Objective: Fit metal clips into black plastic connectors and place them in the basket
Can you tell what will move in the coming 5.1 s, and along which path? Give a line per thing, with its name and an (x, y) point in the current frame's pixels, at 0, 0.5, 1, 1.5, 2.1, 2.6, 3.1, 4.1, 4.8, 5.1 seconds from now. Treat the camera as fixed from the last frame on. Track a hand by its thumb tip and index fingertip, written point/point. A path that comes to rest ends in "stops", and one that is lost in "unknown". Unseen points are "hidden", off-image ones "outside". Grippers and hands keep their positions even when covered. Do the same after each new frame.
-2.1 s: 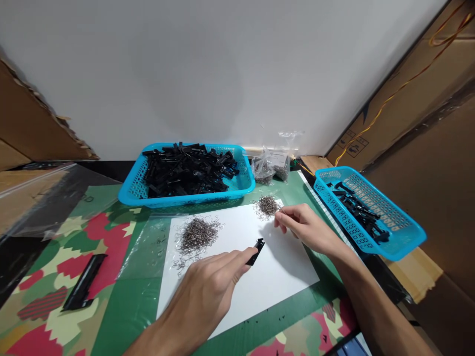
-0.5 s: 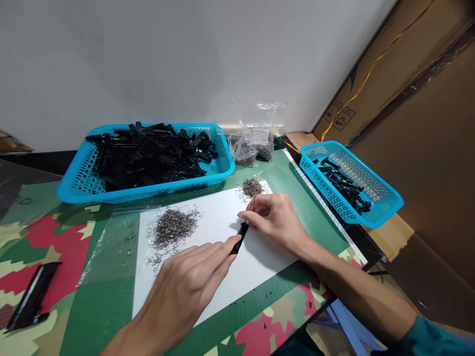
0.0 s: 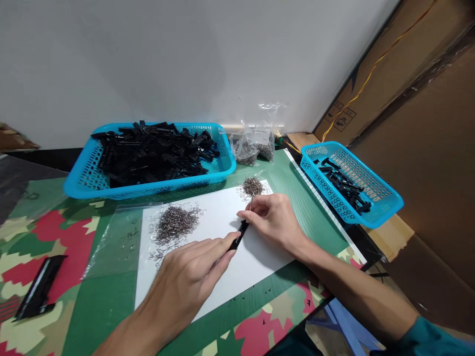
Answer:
black plastic connector: (238, 237) (233, 226) (230, 230) (339, 168) hidden hidden hidden hidden hidden hidden
black plastic connector: hidden hidden hidden hidden hidden hidden (185, 196) (229, 260) (222, 246) (219, 255)
left hand: (230, 253)/(239, 235) (221, 254)/(237, 244) (215, 251)/(224, 234) (216, 259)/(232, 255) (223, 268)/(235, 267) (210, 270)/(231, 257) (180, 243)/(199, 229) (236, 257)/(241, 251) (222, 239)/(227, 234) (224, 245)/(228, 258)
right hand: (237, 213)/(248, 220) (248, 196)/(246, 204) (237, 211)/(246, 218) (346, 161)/(342, 172) (235, 154)/(244, 162) (188, 181)/(195, 173) (201, 199)/(202, 197) (248, 201)/(247, 202) (226, 239)/(231, 227) (217, 249)/(221, 236)

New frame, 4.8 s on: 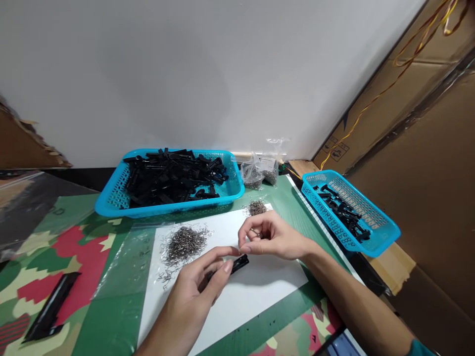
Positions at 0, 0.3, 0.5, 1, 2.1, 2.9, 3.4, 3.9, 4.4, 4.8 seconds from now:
black plastic connector: (232, 268) (229, 277) (223, 274) (220, 274) (219, 280) (226, 252) (229, 263) (236, 263) stops
thin metal pin tool: hidden hidden hidden hidden (241, 261) hidden hidden hidden hidden (246, 245)
left hand: (234, 259)/(236, 256) (236, 267)/(237, 281) (235, 263)/(235, 278) (232, 264)/(233, 274) (225, 268)/(223, 287) (229, 271)/(238, 261) (235, 276)/(239, 280) (239, 283)/(244, 283) stops
right hand: (241, 259)/(243, 248) (232, 269)/(234, 257) (230, 266)/(232, 255) (226, 266)/(230, 257) (240, 263)/(229, 265) (239, 243)/(237, 245) (237, 245)/(233, 251) (242, 248)/(239, 256) (245, 252)/(243, 262) (246, 252)/(256, 262)

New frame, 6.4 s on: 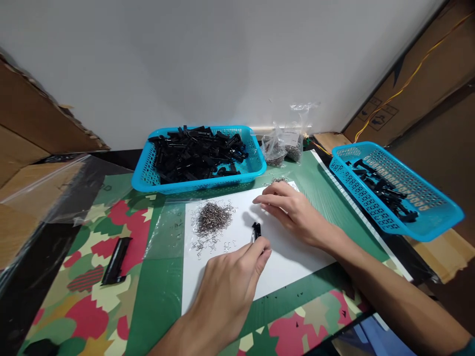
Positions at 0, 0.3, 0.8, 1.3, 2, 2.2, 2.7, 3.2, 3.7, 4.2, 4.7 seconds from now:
black plastic connector: (257, 233) (258, 234) (259, 236) (259, 235) (261, 241) (286, 276) (244, 231) (227, 206) (230, 207) (229, 209) (241, 218)
thin metal pin tool: hidden (264, 212) (262, 209) (263, 210) (271, 203) hidden hidden hidden hidden hidden (286, 234)
left hand: (264, 251)/(265, 263) (264, 252)/(264, 265) (265, 254)/(265, 264) (261, 255)/(263, 266) (261, 262)/(267, 272) (282, 295)/(294, 293) (244, 266)/(266, 262) (239, 223)/(245, 235) (242, 223)/(243, 240) (240, 226)/(251, 236) (247, 236)/(235, 229)
right hand: (263, 205)/(254, 208) (258, 199)/(259, 215) (254, 195)/(259, 213) (254, 196)/(258, 217) (269, 190)/(264, 209) (264, 195)/(262, 207) (238, 239)/(238, 245) (252, 219)/(254, 225) (251, 228)/(247, 228) (254, 229)/(243, 231) (260, 223)/(255, 227)

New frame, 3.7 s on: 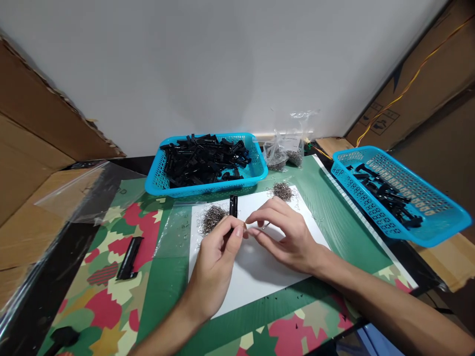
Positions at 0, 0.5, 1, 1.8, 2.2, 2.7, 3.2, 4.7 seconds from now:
black plastic connector: (233, 210) (232, 211) (243, 220) (249, 228) (248, 228) (252, 229) (261, 232) (254, 235)
thin metal pin tool: hidden hidden (285, 235) (293, 268) (293, 251) (293, 230) hidden (264, 214)
left hand: (244, 224)/(245, 241) (242, 227)/(253, 238) (248, 237)/(237, 230) (258, 245)/(257, 217) (259, 247)/(259, 222) (259, 249)/(263, 220) (252, 244)/(273, 229) (247, 235)/(251, 234)
right hand: (253, 229)/(249, 229) (255, 230)/(245, 232) (261, 224)/(255, 228) (267, 243)/(252, 243) (263, 246)/(252, 249) (259, 252)/(263, 234) (269, 224)/(261, 211) (258, 210)/(261, 223)

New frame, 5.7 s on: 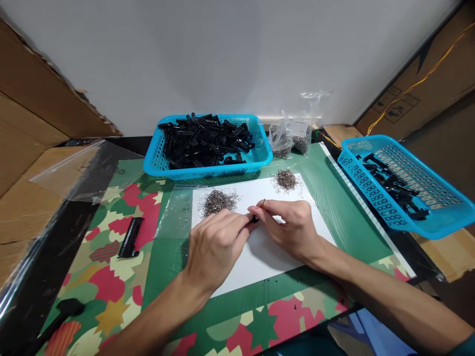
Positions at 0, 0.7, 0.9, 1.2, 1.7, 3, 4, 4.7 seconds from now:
black plastic connector: (252, 220) (261, 204) (256, 200) (311, 143) (346, 145) hidden hidden hidden
black plastic connector: hidden hidden hidden hidden hidden (214, 179) (201, 191) (227, 207)
left hand: (248, 221)/(248, 228) (242, 217)/(247, 207) (240, 212)/(243, 200) unknown
right hand: (254, 208)/(259, 226) (273, 177)/(267, 191) (268, 194)/(266, 198) (315, 145)/(313, 148) (338, 145)/(336, 147) (231, 197)/(226, 194) (236, 230)/(232, 232) (245, 204)/(248, 207)

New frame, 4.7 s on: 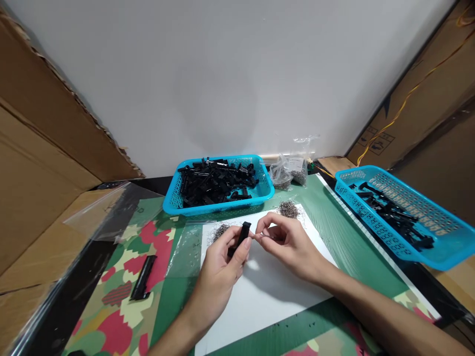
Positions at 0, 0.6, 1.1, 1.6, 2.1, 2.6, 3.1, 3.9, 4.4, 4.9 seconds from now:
black plastic connector: (240, 240) (237, 239) (240, 244) (243, 247) (242, 248) (244, 249) (253, 259) (264, 233) (266, 246) (262, 254)
thin metal pin tool: hidden (278, 262) (268, 284) (267, 285) (270, 279) (261, 269) hidden hidden (277, 226) (268, 240)
left hand: (253, 238)/(250, 241) (241, 231)/(247, 235) (241, 236)/(248, 235) (245, 240)/(250, 240) (246, 240)/(247, 247) (244, 236)/(249, 239) (243, 237)/(261, 236) (255, 246)/(253, 241) (257, 256)/(260, 254) (257, 258)/(261, 257)
right hand: (256, 237)/(259, 239) (264, 242)/(261, 248) (259, 261)/(253, 265) (255, 262)/(250, 266) (254, 262)/(247, 268) (249, 277)/(247, 266) (255, 249)/(249, 240) (274, 210)/(273, 218) (271, 218)/(271, 229) (262, 232)/(268, 239)

